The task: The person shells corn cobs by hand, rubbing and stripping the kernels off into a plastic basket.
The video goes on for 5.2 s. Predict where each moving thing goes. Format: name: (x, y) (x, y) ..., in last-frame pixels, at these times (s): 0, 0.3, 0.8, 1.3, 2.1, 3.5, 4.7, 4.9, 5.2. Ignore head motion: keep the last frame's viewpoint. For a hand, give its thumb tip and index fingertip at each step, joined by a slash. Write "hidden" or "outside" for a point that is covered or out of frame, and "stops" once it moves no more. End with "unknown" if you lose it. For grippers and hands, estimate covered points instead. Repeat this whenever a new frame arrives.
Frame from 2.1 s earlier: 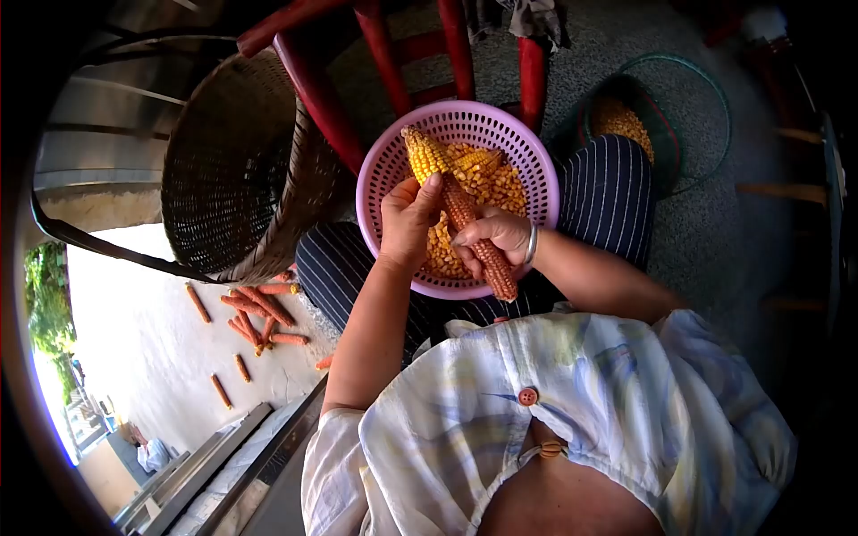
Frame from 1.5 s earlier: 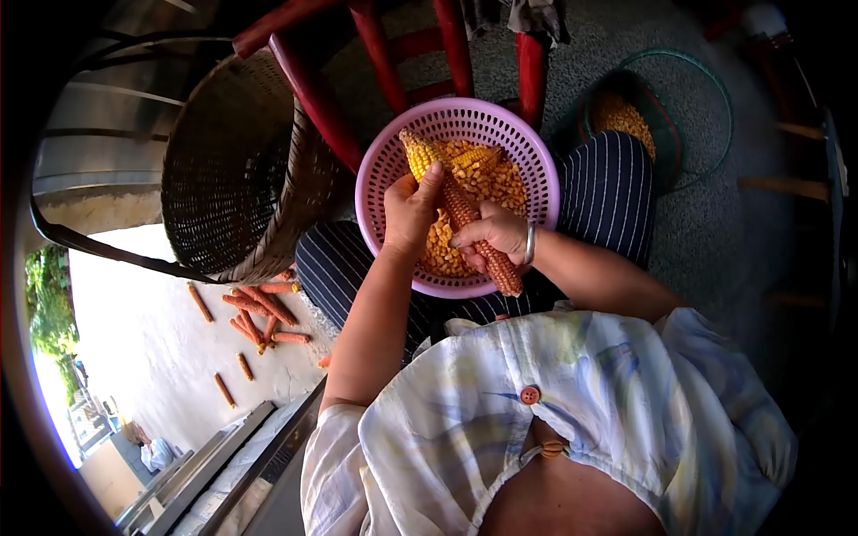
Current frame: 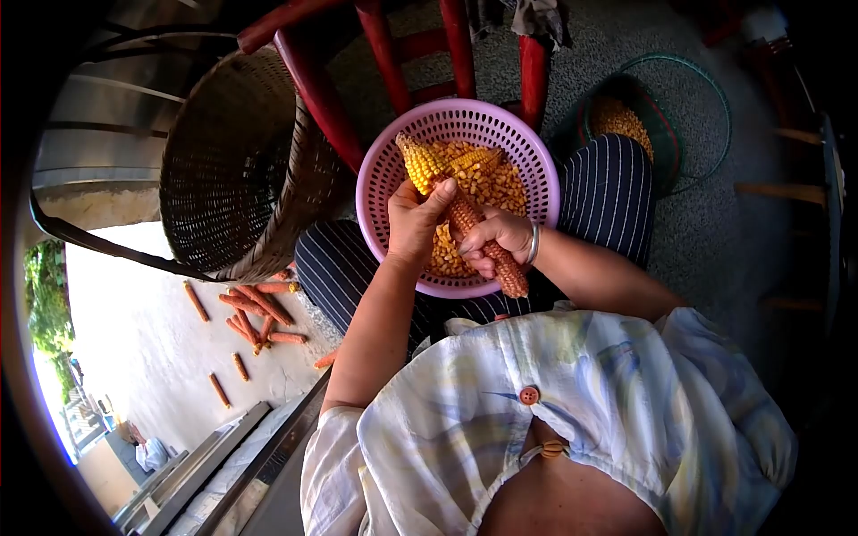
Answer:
left hand: (448, 183)/(443, 179) (438, 184)/(440, 180) (427, 175)/(438, 183) (445, 183)/(442, 177) (417, 172)/(436, 171) (422, 172)/(438, 176) (431, 172)/(436, 189) stops
right hand: (466, 246)/(464, 242) (469, 246)/(463, 244) (471, 244)/(467, 245) (460, 236)/(453, 226) (460, 238)/(460, 241) stops

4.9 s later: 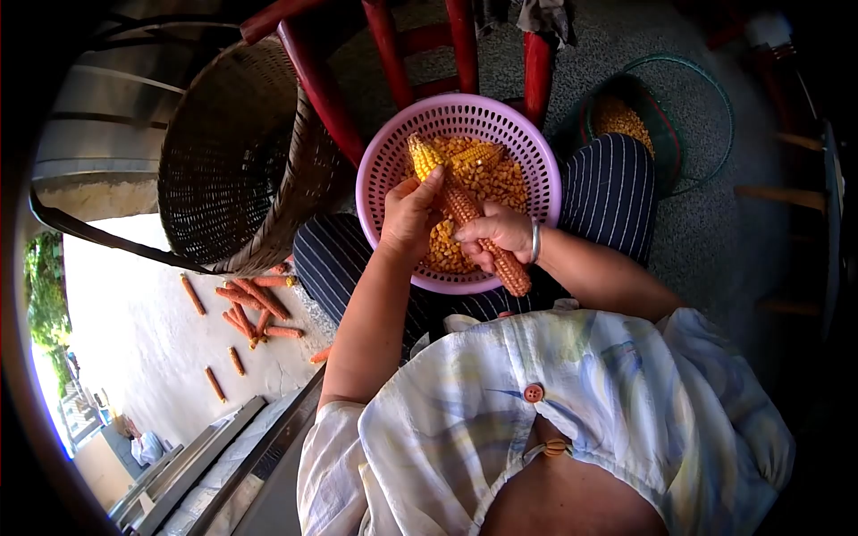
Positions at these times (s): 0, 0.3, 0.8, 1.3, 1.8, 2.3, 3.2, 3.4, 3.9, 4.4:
left hand: (435, 168)/(443, 177) (435, 174)/(444, 179) (448, 167)/(447, 171) (431, 163)/(446, 168) (445, 180)/(446, 168) (433, 165)/(440, 172) (432, 163)/(444, 169) (450, 169)/(446, 169) (416, 170)/(437, 171) (431, 171)/(438, 165)

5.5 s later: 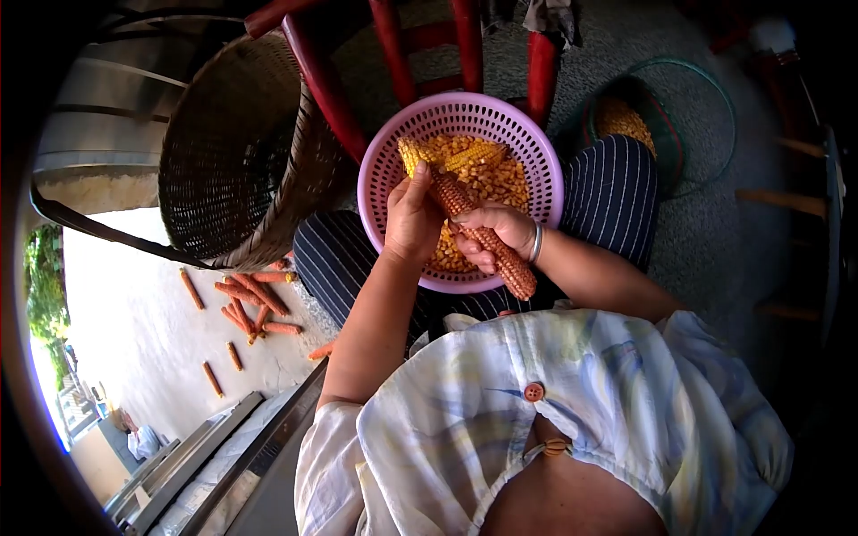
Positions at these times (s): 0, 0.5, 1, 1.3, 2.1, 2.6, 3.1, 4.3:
right hand: (465, 215)/(458, 235) (461, 210)/(459, 226) (460, 210)/(459, 231) (460, 208)/(455, 237) (466, 197)/(457, 232) stops

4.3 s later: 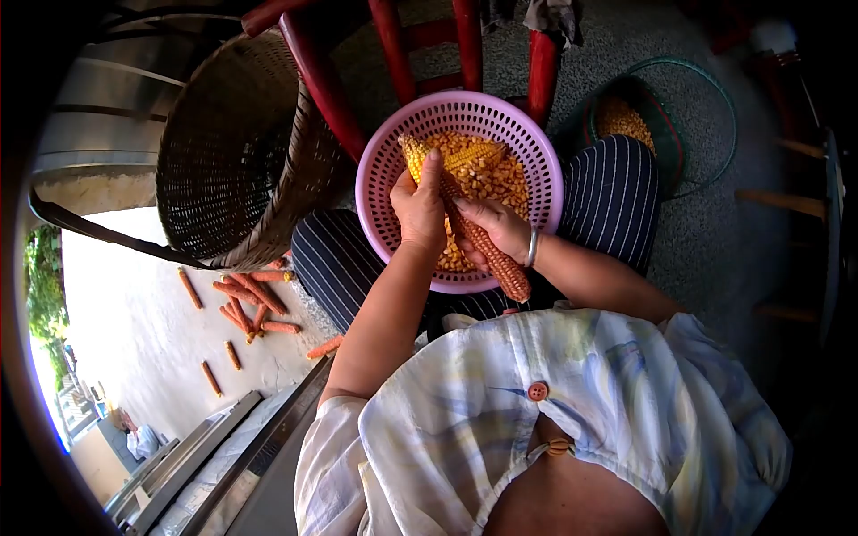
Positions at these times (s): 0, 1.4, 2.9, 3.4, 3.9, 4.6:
left hand: (433, 154)/(441, 166) (476, 179)/(478, 182) (468, 199)/(454, 177) (469, 203)/(460, 186) (471, 208)/(450, 181) (473, 213)/(465, 207)
right hand: (463, 197)/(461, 231) (464, 155)/(450, 144) (475, 141)/(454, 151) (469, 154)/(452, 151) (477, 160)/(451, 149) (491, 136)/(456, 143)

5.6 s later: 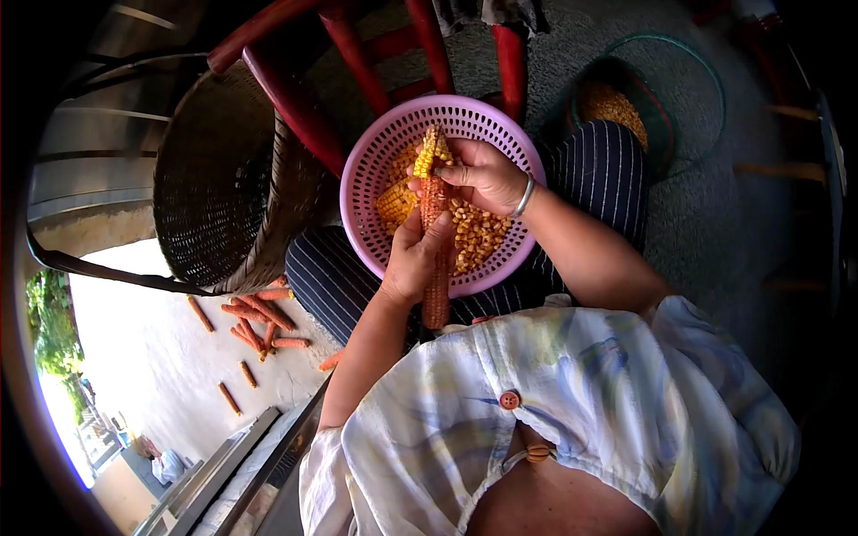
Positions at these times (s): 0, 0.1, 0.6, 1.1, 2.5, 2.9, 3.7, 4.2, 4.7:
left hand: (444, 214)/(449, 215) (445, 215)/(448, 215) (443, 219)/(439, 214) (441, 220)/(442, 217) (451, 234)/(430, 224) (449, 235)/(422, 217) (436, 228)/(440, 227) (453, 237)/(438, 225) (446, 233)/(432, 229)
right hand: (443, 166)/(422, 148) (445, 163)/(419, 145) (447, 160)/(421, 157) (448, 155)/(419, 152) (435, 185)/(422, 161) (439, 167)/(424, 157) (433, 180)/(420, 173) (436, 174)/(424, 166) (437, 168)/(426, 165)

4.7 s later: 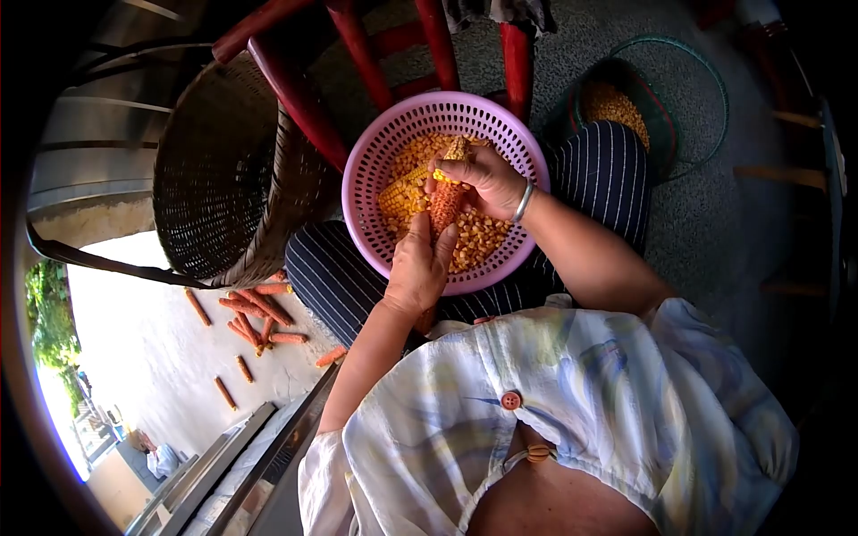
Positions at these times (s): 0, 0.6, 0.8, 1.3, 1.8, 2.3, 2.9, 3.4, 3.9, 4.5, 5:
left hand: (450, 229)/(435, 225) (456, 232)/(441, 224) (454, 231)/(456, 232) (451, 231)/(431, 224) (451, 229)/(425, 232) (449, 228)/(438, 229) (459, 237)/(458, 240) (458, 229)/(439, 229) (455, 229)/(424, 216) (452, 241)/(424, 229) (469, 234)/(459, 238)
right hand: (442, 163)/(430, 160) (442, 165)/(433, 164) (446, 178)/(433, 168) (443, 167)/(433, 167) (440, 165)/(431, 167) (456, 146)/(433, 155) (445, 183)/(435, 172) (439, 168)/(432, 174) (432, 172)/(430, 168) (438, 180)/(429, 178) (442, 167)/(440, 173)

